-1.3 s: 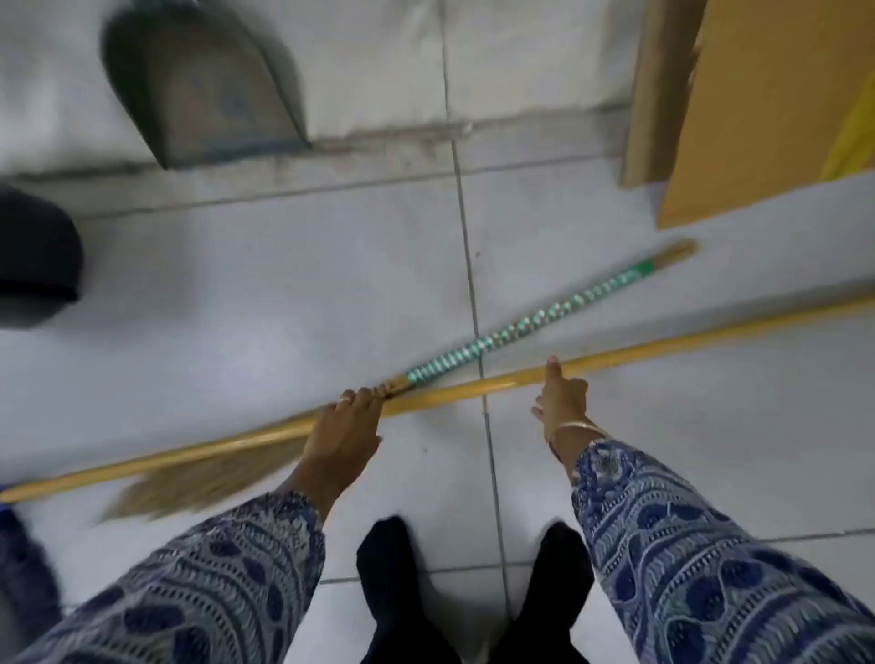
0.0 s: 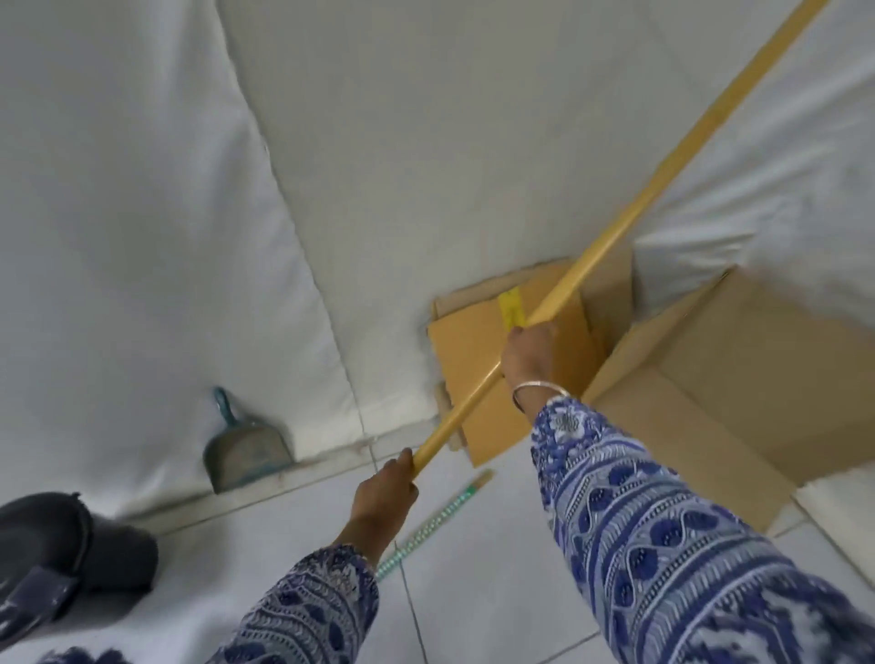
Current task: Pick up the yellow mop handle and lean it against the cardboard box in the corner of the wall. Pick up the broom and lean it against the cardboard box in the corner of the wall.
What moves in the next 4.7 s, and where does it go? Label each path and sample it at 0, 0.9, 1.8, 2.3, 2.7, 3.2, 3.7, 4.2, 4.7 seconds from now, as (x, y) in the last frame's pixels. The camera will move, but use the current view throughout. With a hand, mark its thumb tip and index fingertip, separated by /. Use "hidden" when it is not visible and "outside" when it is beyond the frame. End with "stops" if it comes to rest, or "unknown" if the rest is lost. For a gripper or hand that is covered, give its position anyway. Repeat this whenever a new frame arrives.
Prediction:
yellow-handled mop with blue head: (517, 345) (741, 73) (614, 175) (582, 208) (578, 198) (599, 193) (657, 344) stops
left hand: (408, 479)/(409, 455) (783, 197)/(769, 187) (778, 194)/(764, 194) (746, 192)/(729, 205) (746, 172)/(737, 191) (758, 162)/(729, 175) (659, 239)/(637, 262) (410, 472)/(407, 494) (341, 561)/(335, 564)
right hand: (523, 326)/(538, 328) outside (867, 15)/(854, 11) (788, 71)/(776, 67) (765, 76)/(749, 79) (771, 76)/(760, 71) (741, 135)/(773, 123) (519, 327)/(542, 311) (431, 467)/(452, 465)

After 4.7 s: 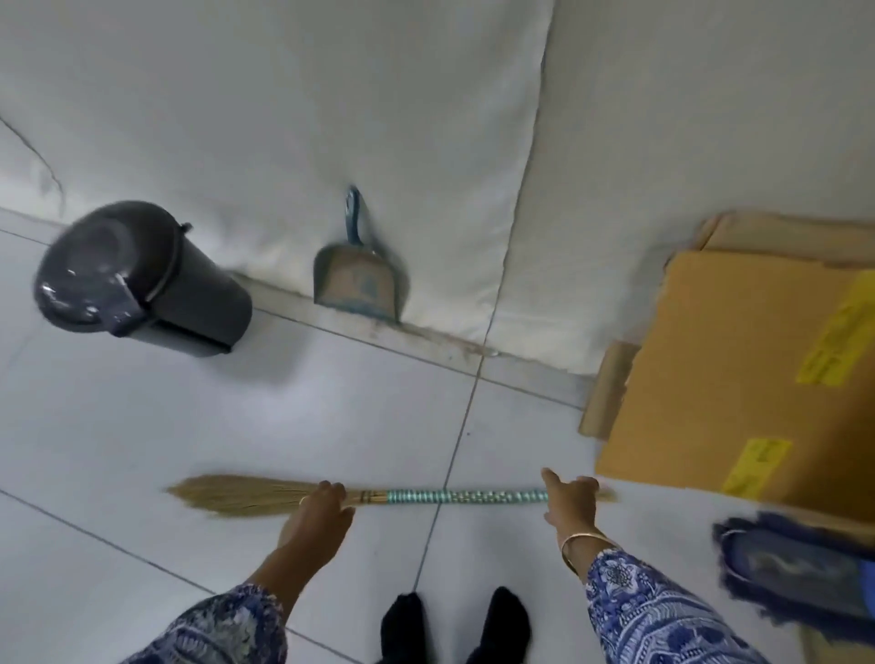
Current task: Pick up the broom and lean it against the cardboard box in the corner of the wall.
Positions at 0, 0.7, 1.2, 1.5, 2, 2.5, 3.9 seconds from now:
grass broom with green striped handle: (392, 497) (418, 506) (482, 445) outside hidden hidden outside
left hand: (350, 505)/(345, 497) (401, 510)/(412, 494) (463, 455)/(464, 439) (684, 476)/(678, 446) unknown
right hand: (539, 470)/(570, 483) (504, 486)/(510, 491) (649, 351)/(671, 350) unknown

